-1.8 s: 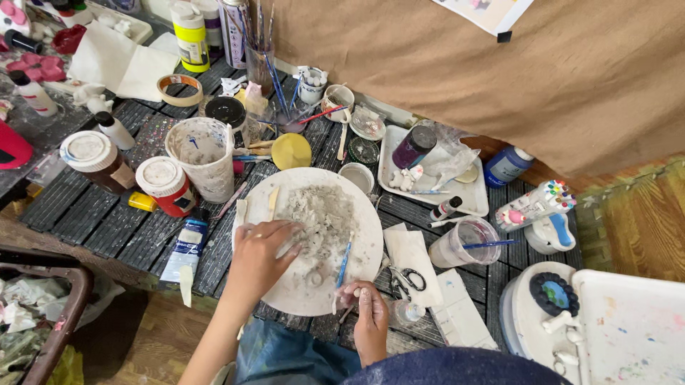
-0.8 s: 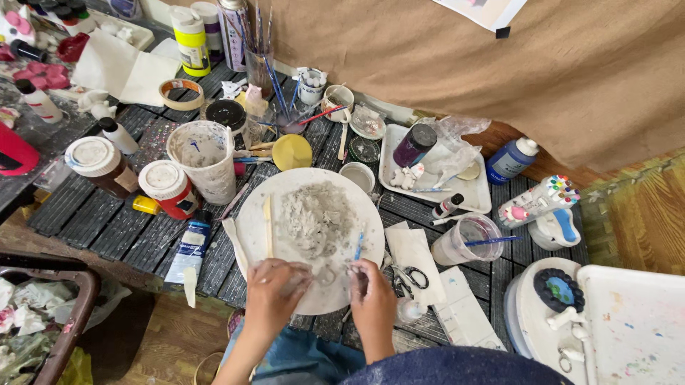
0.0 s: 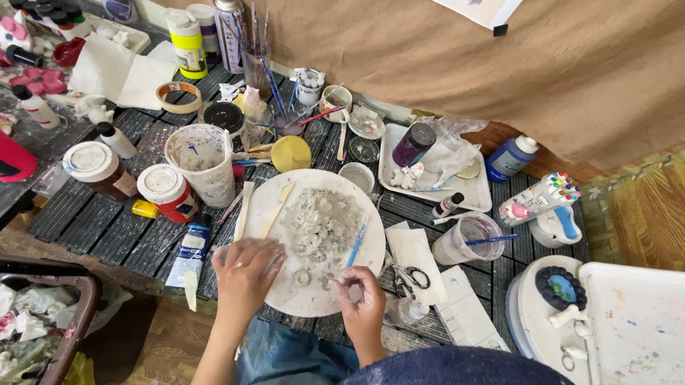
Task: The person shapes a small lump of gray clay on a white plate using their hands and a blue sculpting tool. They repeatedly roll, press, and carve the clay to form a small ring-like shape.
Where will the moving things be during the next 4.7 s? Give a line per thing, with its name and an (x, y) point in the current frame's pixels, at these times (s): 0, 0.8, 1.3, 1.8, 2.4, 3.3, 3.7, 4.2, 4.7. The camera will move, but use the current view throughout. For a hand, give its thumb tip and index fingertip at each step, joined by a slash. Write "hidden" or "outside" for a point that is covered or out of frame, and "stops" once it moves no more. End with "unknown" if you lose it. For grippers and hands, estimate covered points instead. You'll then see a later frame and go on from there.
small gray clay lump: (354, 291) (333, 302) (335, 303) (350, 294) hidden hidden hidden (338, 303) (274, 284)
left hand: (281, 261)/(277, 247) (330, 313)/(327, 299) (321, 315)/(331, 303) (300, 243)/(303, 231) (293, 281)/(317, 260) (306, 330)/(339, 266) (294, 315)/(348, 266) (330, 269)/(363, 263) (254, 253)/(292, 233)
right hand: (335, 284)/(345, 274) (342, 304)/(339, 293) (341, 309)/(342, 294) (359, 292)/(347, 284) (332, 300)/(332, 296) (336, 329)/(362, 262) (357, 288)/(376, 245) (364, 269)/(368, 252) (335, 224)/(340, 222)

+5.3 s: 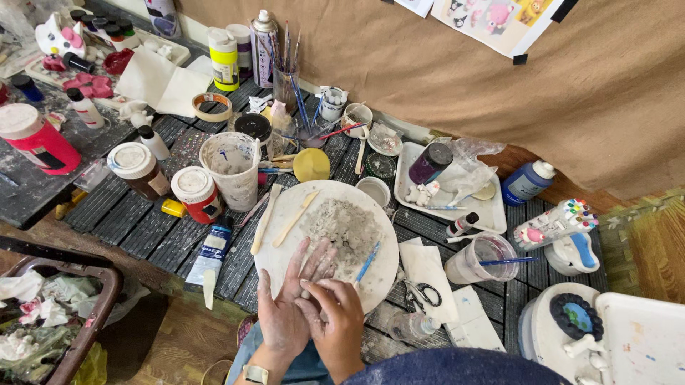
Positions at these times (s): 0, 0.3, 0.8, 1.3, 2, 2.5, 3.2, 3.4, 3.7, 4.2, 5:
small gray clay lump: (305, 294) (331, 301) (334, 295) (351, 302) (344, 304) (341, 297) (342, 301) (349, 299) (342, 301) (346, 305) (349, 307)
left hand: (260, 268)/(309, 239) (280, 278)/(317, 253) (328, 295)/(336, 283) (349, 321)/(352, 294) (340, 313)/(342, 294) (335, 308)/(339, 293) (343, 312)/(343, 295) (336, 310)/(335, 280) (337, 310)/(342, 294) (344, 319)/(341, 295) (347, 319)/(349, 295)
right hand: (298, 298)/(307, 279) (327, 299)/(332, 294) (369, 294)/(351, 288) (394, 284)/(358, 258) (353, 300)/(342, 297) (351, 297)/(339, 286) (347, 301)/(339, 298) (349, 302)/(355, 289) (343, 311)/(355, 298) (352, 306)/(348, 303) (353, 311)/(345, 303)

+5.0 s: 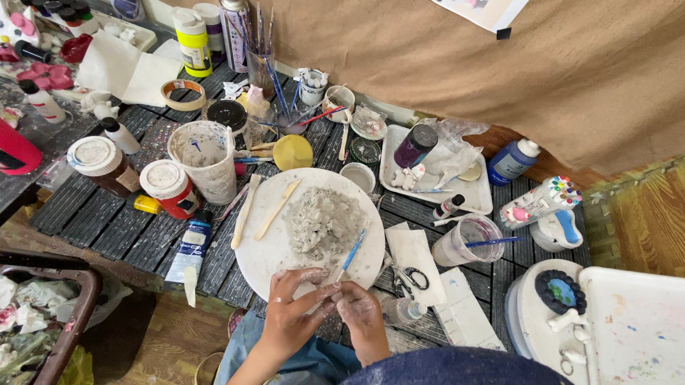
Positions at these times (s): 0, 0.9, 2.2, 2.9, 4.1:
small gray clay lump: (335, 296) (339, 292) (307, 278) stops
left hand: (333, 308)/(334, 285) (328, 307)/(327, 286) (302, 296)/(302, 269) (302, 289)/(304, 272) (305, 299)/(294, 263)
right hand: (340, 299)/(332, 291) (351, 288)/(330, 289) (320, 287)/(323, 275) (318, 279)/(320, 271) (329, 289)/(330, 269)

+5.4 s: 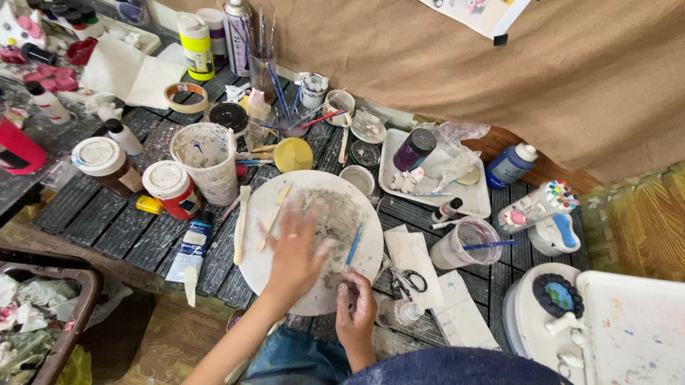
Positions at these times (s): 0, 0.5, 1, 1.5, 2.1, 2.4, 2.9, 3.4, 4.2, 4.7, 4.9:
blue sculpting tool: (354, 244) (354, 244) (354, 244) (354, 244) (354, 244) (354, 244) (354, 244) (354, 244) (354, 244) (357, 255) (371, 286)
small gray clay lump: hidden (306, 278) (310, 281) (314, 277) (318, 273) (320, 271) (314, 281) stops
left hand: (331, 242)/(318, 204) (291, 301)/(291, 277) (296, 299)/(295, 271) (342, 250)/(339, 208) (316, 266)/(310, 227) (317, 281)/(311, 252) (316, 298)/(312, 267) (316, 297)/(308, 263) (315, 297)/(311, 268) stops
right hand: (342, 285)/(342, 276) (306, 287)/(315, 269) (325, 277)/(326, 268) (347, 271)/(343, 263) (322, 285)/(326, 268) (322, 282)/(326, 269) (321, 287)/(323, 275) (322, 291)/(323, 276) (364, 267)/(361, 245) (361, 256)/(368, 247) (375, 282)/(379, 277)

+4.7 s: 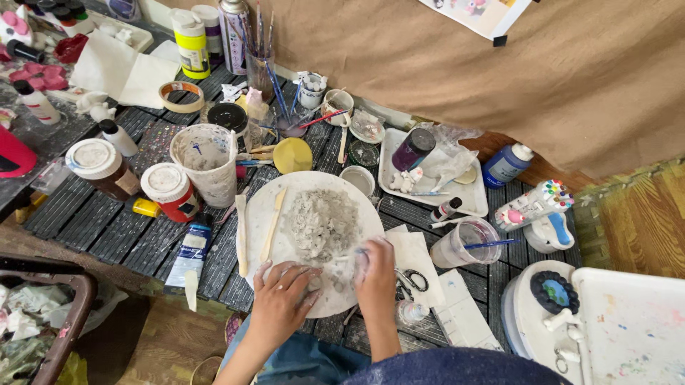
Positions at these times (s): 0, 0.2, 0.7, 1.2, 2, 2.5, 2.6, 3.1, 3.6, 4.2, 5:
blue sculpting tool: (359, 255) (374, 286) (351, 295) (357, 292) (351, 290) (354, 289) (355, 286) (351, 289) (344, 338) (262, 308) (266, 304)
small clear spray bottle: (410, 312) (410, 312) (410, 312) (410, 312) (410, 312) (410, 312) (410, 312) (410, 312) (410, 312) (401, 313) (338, 299)
left hand: (316, 294)/(316, 272) (320, 296)/(314, 267) (314, 297)/(316, 268) (315, 295)/(316, 269) (316, 296)/(316, 267) (313, 299)/(317, 268) (315, 298)/(317, 267) (313, 299)/(317, 269) (324, 320)/(324, 312) (286, 300)/(285, 288) (293, 297)/(291, 287)
right hand: (360, 256)/(367, 246) (374, 280)/(378, 276) (350, 295)/(351, 290) (356, 291)/(357, 287) (350, 292)/(350, 285) (352, 288)/(350, 283) (355, 286)/(354, 281) (350, 289)/(348, 283) (335, 336)/(335, 332) (381, 313)/(403, 298) (331, 306)/(328, 271)

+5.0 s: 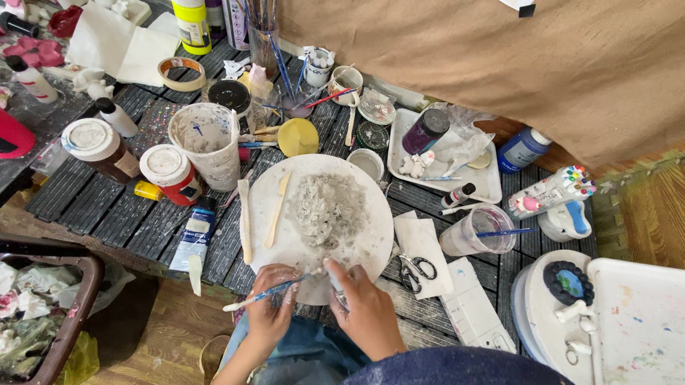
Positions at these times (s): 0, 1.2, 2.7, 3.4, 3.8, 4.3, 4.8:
blue sculpting tool: (267, 293) (288, 300) (351, 287) (362, 286) (362, 273) (344, 281) (352, 282)
small clear spray bottle: (340, 289) (400, 288) (402, 280) stops
left hand: (295, 285)/(292, 276) (305, 286)/(307, 275) (307, 287)/(314, 256) (308, 285)/(316, 255) (310, 284)/(306, 242) stops
right hand: (334, 294)/(331, 259) (389, 280)/(407, 268) (350, 285)/(344, 281) (359, 284)/(354, 278) (348, 281)/(346, 274) (330, 291)/(336, 289) (337, 287)/(341, 287)

